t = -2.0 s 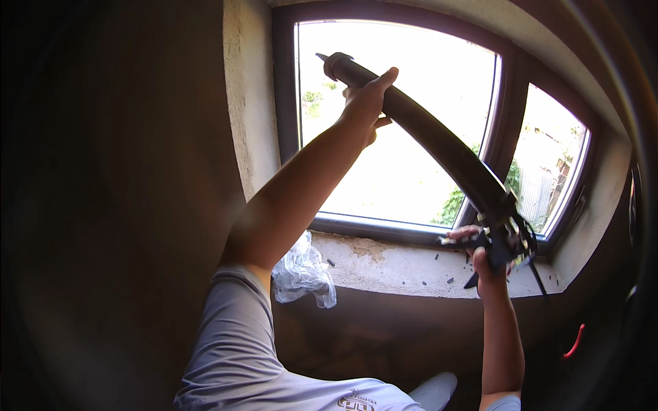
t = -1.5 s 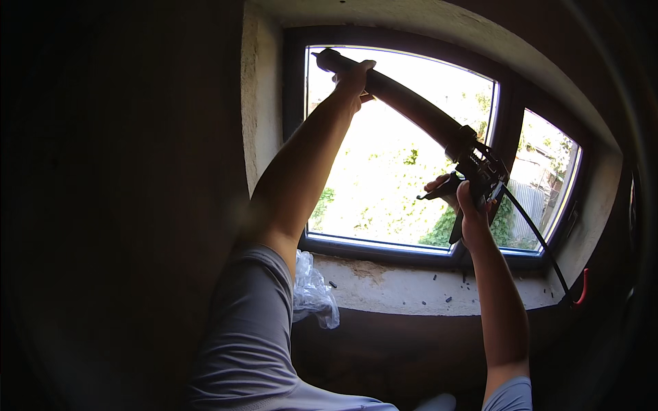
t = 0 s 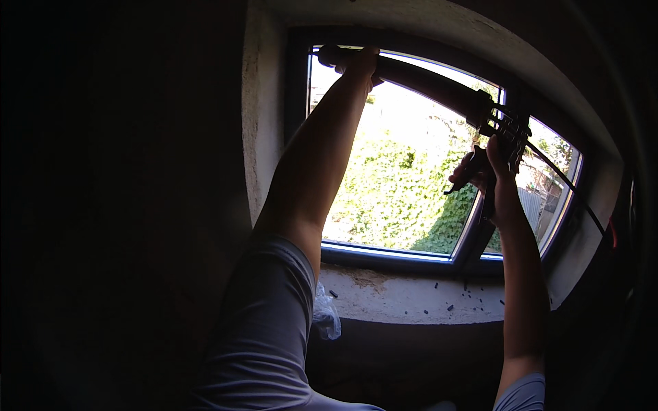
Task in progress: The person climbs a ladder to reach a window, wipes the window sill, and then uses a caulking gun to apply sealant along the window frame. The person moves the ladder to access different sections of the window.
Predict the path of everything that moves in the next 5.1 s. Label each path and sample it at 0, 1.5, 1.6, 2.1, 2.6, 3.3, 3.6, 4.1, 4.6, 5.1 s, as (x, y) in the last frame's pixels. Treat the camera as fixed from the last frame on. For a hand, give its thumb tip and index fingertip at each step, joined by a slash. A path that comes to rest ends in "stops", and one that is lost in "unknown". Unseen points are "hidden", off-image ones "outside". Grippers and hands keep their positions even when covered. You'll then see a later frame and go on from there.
black caulking gun with red hook: (432, 85) (415, 194) (412, 203) (402, 237) (398, 259) (392, 272) (391, 277) (389, 281) (379, 235) (342, 197)
left hand: (372, 49)/(372, 56) (369, 153)/(350, 167) (367, 163)/(350, 176) (362, 201)/(346, 212) (358, 224)/(342, 234) (355, 239)/(342, 247) (355, 244)/(342, 251) (351, 250)/(348, 256) (336, 227)/(341, 228) (317, 216)/(325, 210)
right hand: (495, 139)/(467, 159) (463, 250)/(458, 264) (459, 257)/(455, 272) (446, 287)/(445, 299) (435, 305)/(435, 315) (428, 316)/(430, 323) (425, 320)/(429, 322) (423, 323)/(428, 322) (431, 257)/(429, 258) (383, 190)/(401, 191)

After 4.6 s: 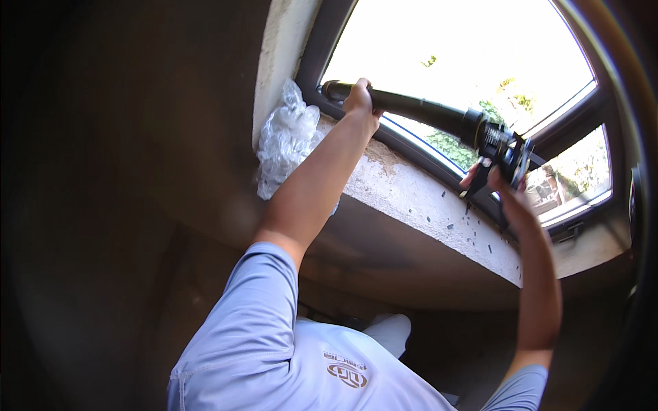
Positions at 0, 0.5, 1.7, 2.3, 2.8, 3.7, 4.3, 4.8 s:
black caulking gun with red hook: (424, 111) (403, 46) (496, 135) (519, 167) (527, 193) (510, 223) (487, 237) (484, 249)
left hand: (364, 82)/(369, 86) (348, 60)/(360, 56) (440, 116)/(453, 121) (467, 137)/(476, 145) (484, 159)/(488, 167) (487, 180)/(485, 188) (479, 187)/(479, 198) (482, 195)/(476, 205)
right hand: (490, 172)/(476, 169) (491, 63)/(498, 80) (563, 178)/(568, 185) (569, 215)/(574, 215) (566, 245)/(573, 239) (546, 303)/(527, 298) (507, 321)/(491, 300) (478, 326)/(484, 308)

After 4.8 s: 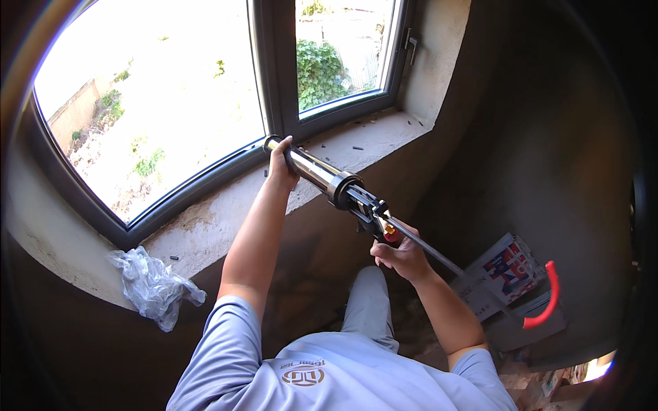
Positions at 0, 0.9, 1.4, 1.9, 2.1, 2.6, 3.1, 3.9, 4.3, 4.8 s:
black caulking gun with red hook: (323, 177) (318, 277) (312, 298) (307, 302) (307, 301) (312, 302) (298, 281) (304, 264) (222, 167) (102, 121)
left hand: (288, 138)/(296, 147) (270, 226)/(275, 229) (286, 265)/(284, 253) (306, 282)/(304, 265) (302, 283)/(301, 266) (283, 285)/(285, 255) (269, 270)/(273, 240) (312, 276)/(311, 248) (164, 135)/(177, 128) (77, 72)/(85, 76)
right hand: (371, 251)/(369, 223) (378, 298)/(372, 287) (370, 316)/(367, 304) (347, 301)/(351, 286) (348, 300)/(349, 285) (365, 289)/(373, 269) (401, 355)/(386, 339) (375, 294)/(366, 278) (321, 227)/(312, 184) (211, 140)/(175, 106)

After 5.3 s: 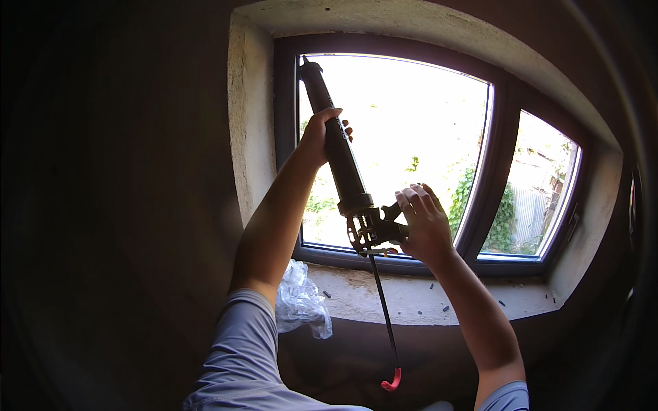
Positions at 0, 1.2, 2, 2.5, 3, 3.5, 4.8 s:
black caulking gun with red hook: (341, 162) (321, 163) (331, 165) (378, 172) (429, 178) (463, 183) (487, 186)
left hand: (338, 110)/(340, 116) (323, 113)/(325, 117) (340, 115)/(347, 119) (388, 119)/(389, 126) (438, 127)/(435, 133) (473, 135)/(469, 143) (503, 146)/(500, 154)
right hand: (403, 228)/(399, 195) (372, 228)/(375, 202) (371, 234)/(385, 229) (415, 246)/(428, 246) (462, 255)/(473, 259) (489, 264)/(498, 266) (496, 268)/(505, 263)

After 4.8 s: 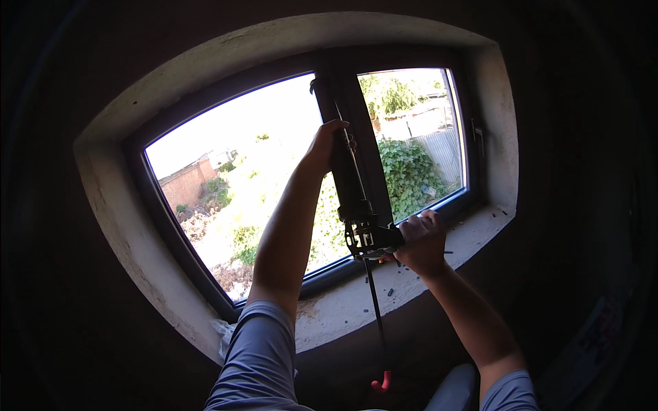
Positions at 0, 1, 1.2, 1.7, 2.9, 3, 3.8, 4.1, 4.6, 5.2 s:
black caulking gun with red hook: (344, 172) (305, 168) (284, 165) (256, 142) (220, 104) (220, 105) (242, 169) (256, 211) (281, 254) (296, 288)
left hand: (346, 122)/(348, 131) (303, 112)/(280, 105) (293, 221)/(272, 179) (268, 252)/(253, 240) (177, 165)/(192, 172) (178, 165)/(192, 176) (204, 228)/(211, 248) (225, 269)/(229, 286) (252, 312)/(249, 320) (274, 338)/(268, 343)
right hand: (398, 239)/(403, 230) (287, 181)/(302, 176) (266, 173)/(284, 174) (236, 143)/(242, 156) (256, 78)/(257, 84) (258, 79)/(258, 86) (287, 130)/(284, 143) (297, 167)/(293, 180) (315, 213)/(311, 225) (325, 249)/(325, 259)

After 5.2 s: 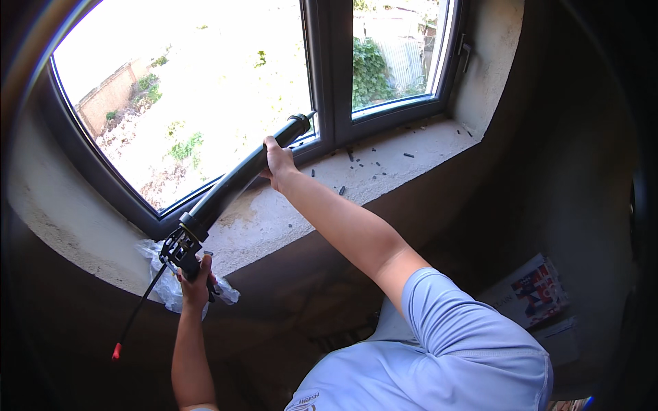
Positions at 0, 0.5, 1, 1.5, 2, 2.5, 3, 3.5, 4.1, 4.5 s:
black caulking gun with red hook: (228, 188) (235, 199) (236, 199) (243, 179) (271, 148) (338, 162) (354, 164) (379, 147) (375, 117) (376, 109)
left hand: (208, 257)/(203, 263) (215, 263)/(211, 273) (214, 262)/(212, 268) (168, 247)/(201, 250) (230, 208)/(222, 190) (374, 224)/(337, 164) (354, 193)/(363, 189) (345, 131)/(365, 133) (335, 108)/(363, 114) (334, 109)/(354, 112)
right hand: (265, 137)/(263, 149) (271, 152)/(269, 163) (275, 155)/(268, 165) (287, 137)/(273, 146) (269, 208)/(261, 211) (366, 202)/(356, 188) (416, 225)/(404, 220) (473, 203)/(446, 189) (445, 155)/(440, 149) (454, 119)/(449, 144)

